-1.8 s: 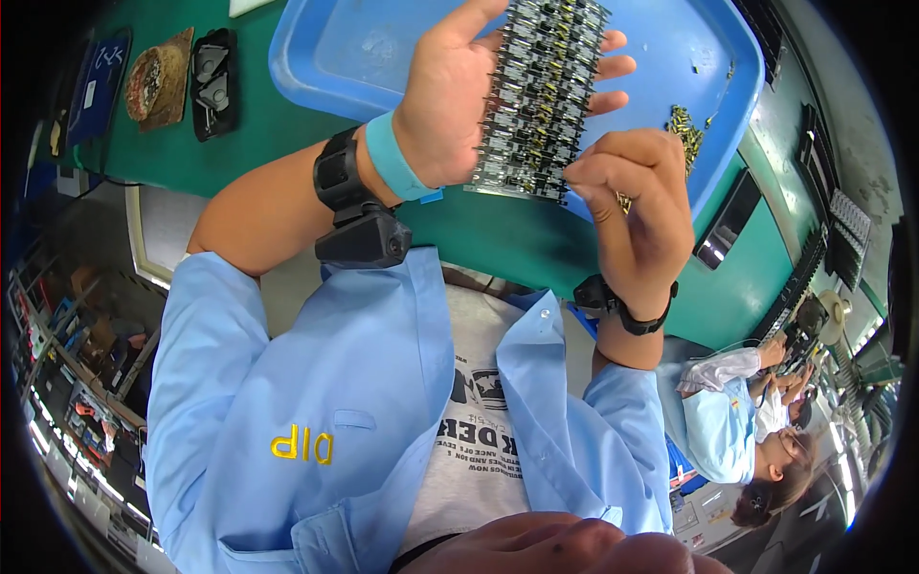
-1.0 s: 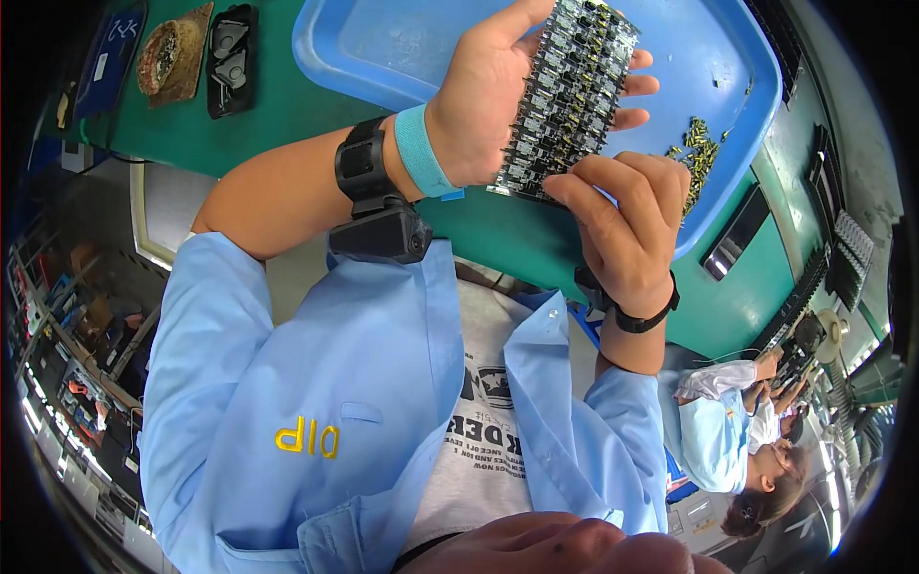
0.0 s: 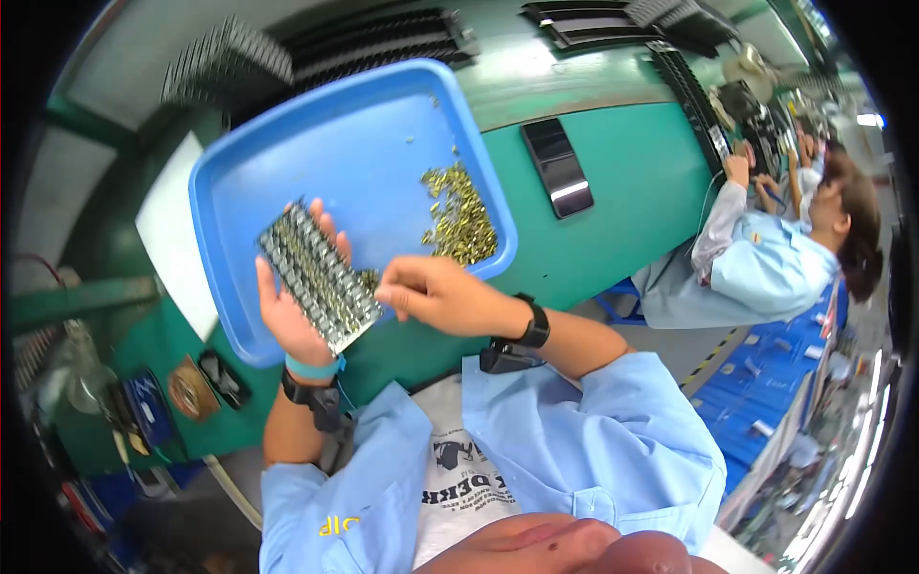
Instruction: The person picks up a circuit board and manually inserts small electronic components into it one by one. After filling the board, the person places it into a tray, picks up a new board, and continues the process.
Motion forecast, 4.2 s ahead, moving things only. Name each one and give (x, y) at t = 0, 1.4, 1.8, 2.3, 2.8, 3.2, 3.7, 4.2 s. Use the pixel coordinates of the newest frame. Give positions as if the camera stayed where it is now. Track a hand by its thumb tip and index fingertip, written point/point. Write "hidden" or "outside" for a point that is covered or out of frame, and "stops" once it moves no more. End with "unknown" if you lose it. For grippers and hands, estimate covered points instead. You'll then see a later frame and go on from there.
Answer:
circuit board panel: (319, 277) (573, 17) (572, 29) stops
circuit board panel: hidden hidden (269, 46) (302, 60) (354, 284) (383, 319) (386, 275) (396, 283)
left hand: (263, 254)/(296, 206) (231, 85)/(207, 39) (274, 49)/(262, 17) (225, 73)/(219, 51) (313, 276)/(353, 242) (320, 276)/(393, 253) (327, 227)/(388, 200) (339, 245)/(401, 221)
right hand: (383, 296)/(386, 296) (576, 48)/(574, 51) (594, 53)/(587, 57) (496, 184)/(488, 163) (404, 321)/(386, 305) (445, 260)/(414, 220) (459, 206)/(455, 201) (397, 224)/(388, 215)

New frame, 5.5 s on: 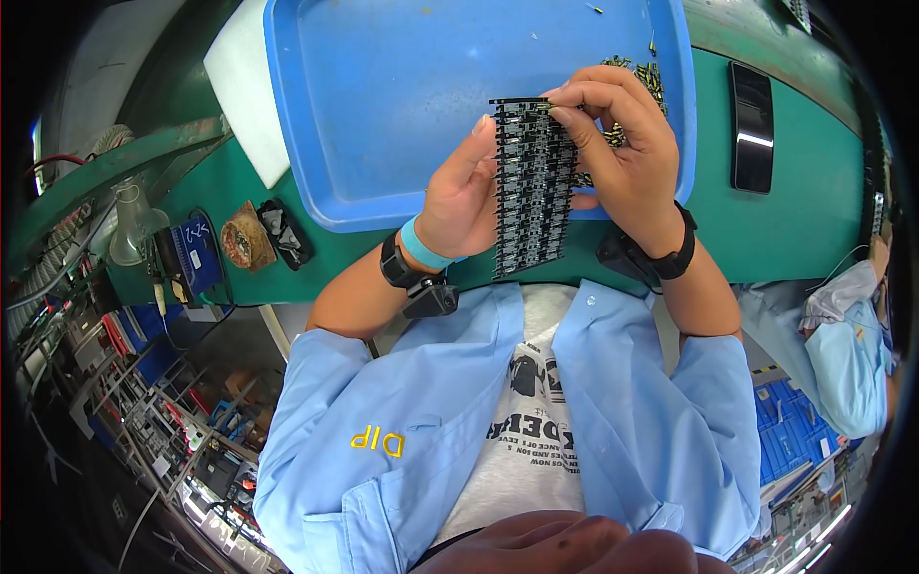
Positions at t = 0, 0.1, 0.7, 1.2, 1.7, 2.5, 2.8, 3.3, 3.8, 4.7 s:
small black and yellow capacitor: (550, 106) (550, 106) (552, 108) hidden hidden (525, 95) (528, 99) hidden hidden hidden
small black and yellow capacitor: hidden hidden hidden hidden hidden (602, 116) (584, 100) (556, 112) hidden hidden
left hand: (476, 113)/(566, 114) (476, 114)/(566, 115) (477, 116)/(564, 109) (480, 118)/(565, 116) (492, 121)/(571, 113) (455, 99)/(543, 84) (460, 98)/(548, 85) (474, 104)/(560, 97) (478, 106)/(568, 104) (492, 107)/(582, 125)

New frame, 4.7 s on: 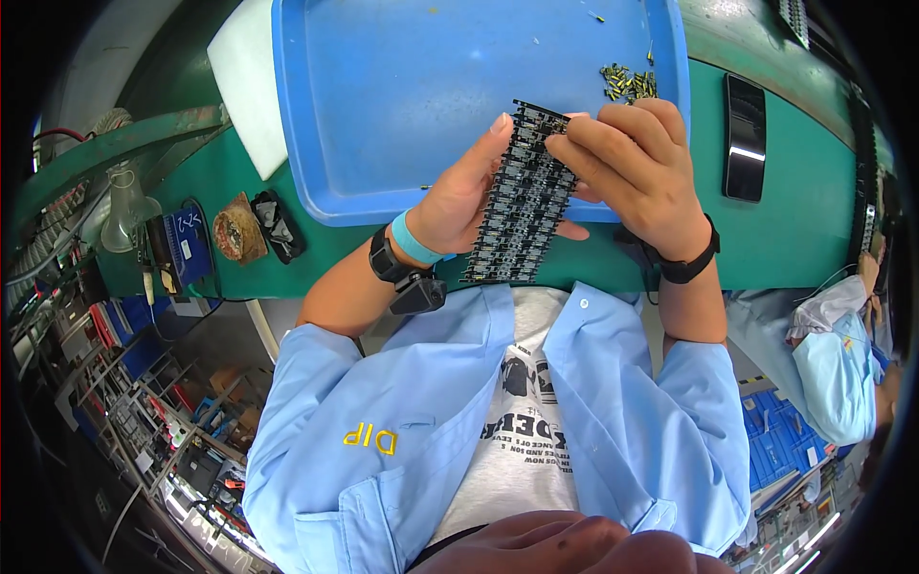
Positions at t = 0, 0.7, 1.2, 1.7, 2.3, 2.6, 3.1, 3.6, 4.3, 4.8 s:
circuit board panel: (526, 195) (513, 177) (509, 177) (512, 180) (520, 184) (521, 185) (523, 184) (524, 185) (518, 178) (515, 177)
left hand: (492, 107)/(579, 129) (447, 92)/(551, 90) (447, 91)/(544, 88) (450, 92)/(546, 88) (470, 94)/(555, 93) (470, 96)/(554, 95) (470, 96)/(556, 94) (472, 96)/(552, 97) (447, 92)/(545, 85) unknown
right hand: (578, 181)/(557, 136) (609, 140)/(610, 114) (602, 121)/(597, 109) (585, 120)/(577, 106) (556, 138)/(546, 126) (564, 148)/(548, 130) (566, 150)/(549, 130) (553, 164)/(539, 131) (617, 153)/(618, 141) (595, 115)/(597, 108)

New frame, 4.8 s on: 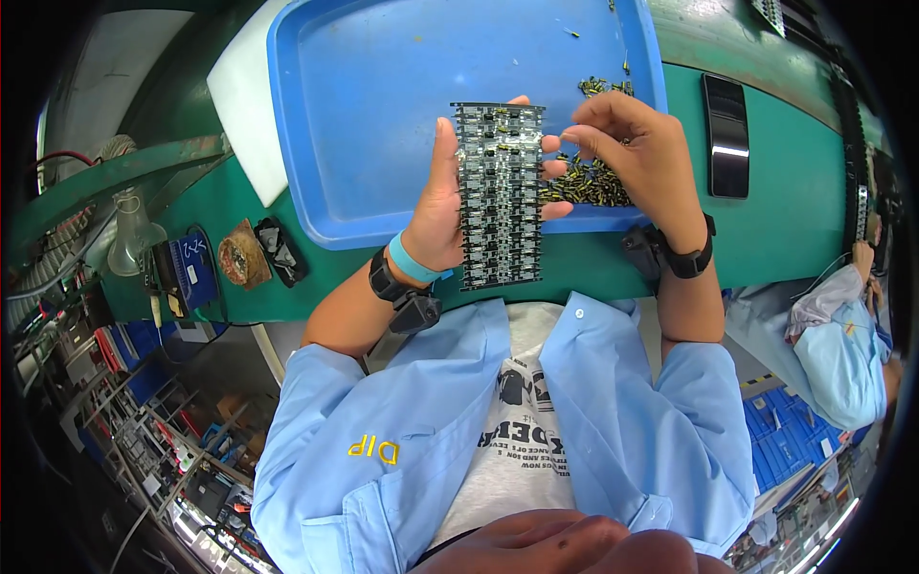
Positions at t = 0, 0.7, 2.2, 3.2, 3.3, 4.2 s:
right hand: (576, 129)/(578, 122) (568, 131)/(555, 117) (526, 183)/(526, 167) (572, 153)/(576, 140) (577, 157)/(580, 145) (566, 140)/(559, 131)

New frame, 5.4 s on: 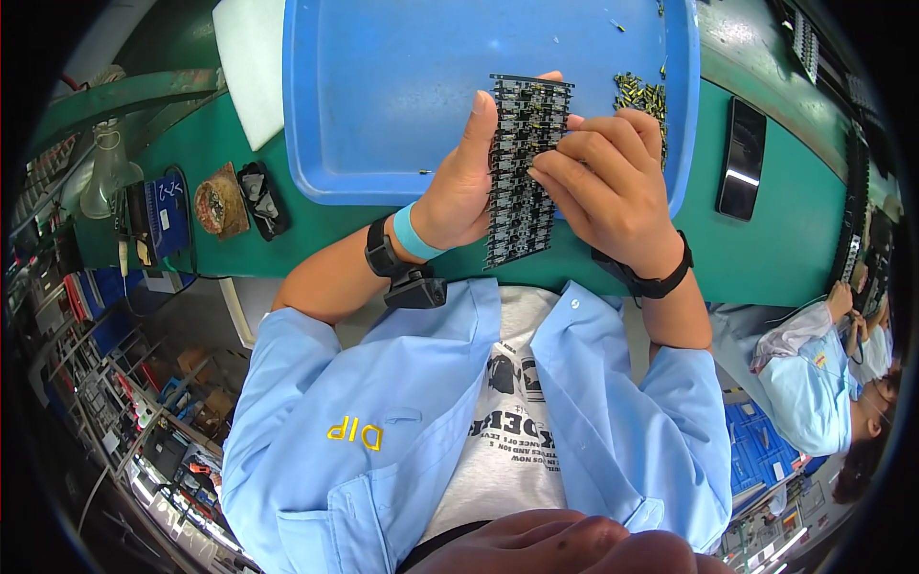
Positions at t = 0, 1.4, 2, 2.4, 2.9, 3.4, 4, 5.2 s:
circuit board panel: (526, 169) (510, 156) (510, 156) (512, 157) (507, 158) (510, 159) (515, 163) (522, 164)
small black and yellow capacitor: hidden hidden hidden hidden (583, 129) (586, 121) (562, 138) hidden
left hand: (472, 82)/(556, 83) (448, 71)/(546, 70) (451, 73)/(544, 67) (450, 74)/(546, 67) (445, 73)/(539, 70) (446, 76)/(542, 72) (448, 76)/(542, 73) (454, 76)/(546, 72)
right hand: (542, 174)/(546, 162) (595, 133)/(598, 116) (574, 167)/(565, 145) (585, 168)/(578, 146) (593, 132)/(601, 120) (601, 125)/(609, 94) (576, 145)/(594, 108) (548, 175)/(552, 151)

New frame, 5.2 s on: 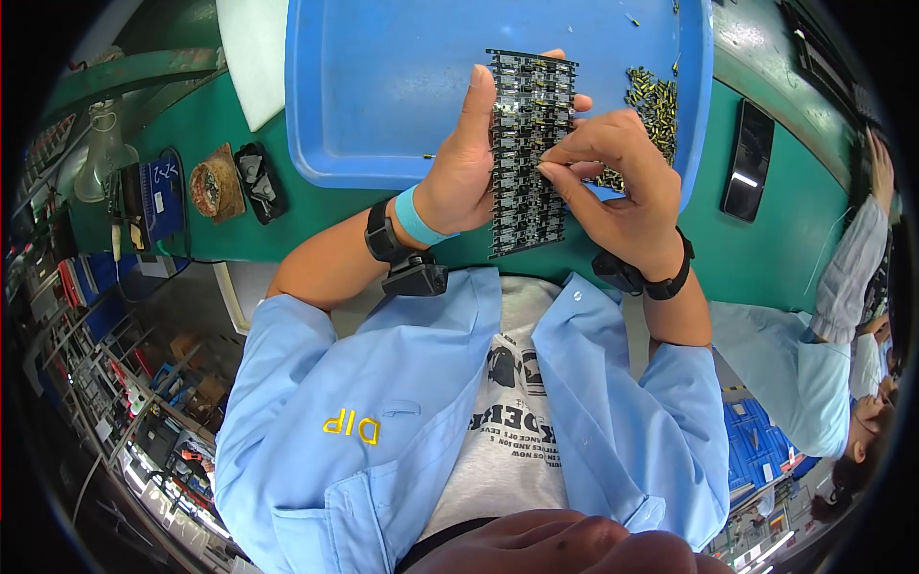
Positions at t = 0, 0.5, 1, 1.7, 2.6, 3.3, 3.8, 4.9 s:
circuit board panel: (530, 152) (522, 147) (516, 144) (509, 141) (511, 142) (515, 142) (522, 143) (514, 137)
small black and yellow capacitor: hidden hidden hidden hidden (581, 119) (574, 127) (528, 167) hidden
left hand: (465, 59)/(557, 61) (455, 58)/(552, 61) (453, 55)/(553, 59) (442, 57)/(541, 50) (443, 56)/(543, 52) (444, 54)/(548, 56) (454, 55)/(554, 58) (443, 57)/(543, 52)
right hand: (557, 164)/(563, 140) (549, 172)/(544, 157) (562, 157)/(561, 134) (592, 139)/(586, 128) (592, 127)/(585, 115) (582, 129)/(576, 121) (545, 173)/(543, 156) (540, 189)/(520, 168)

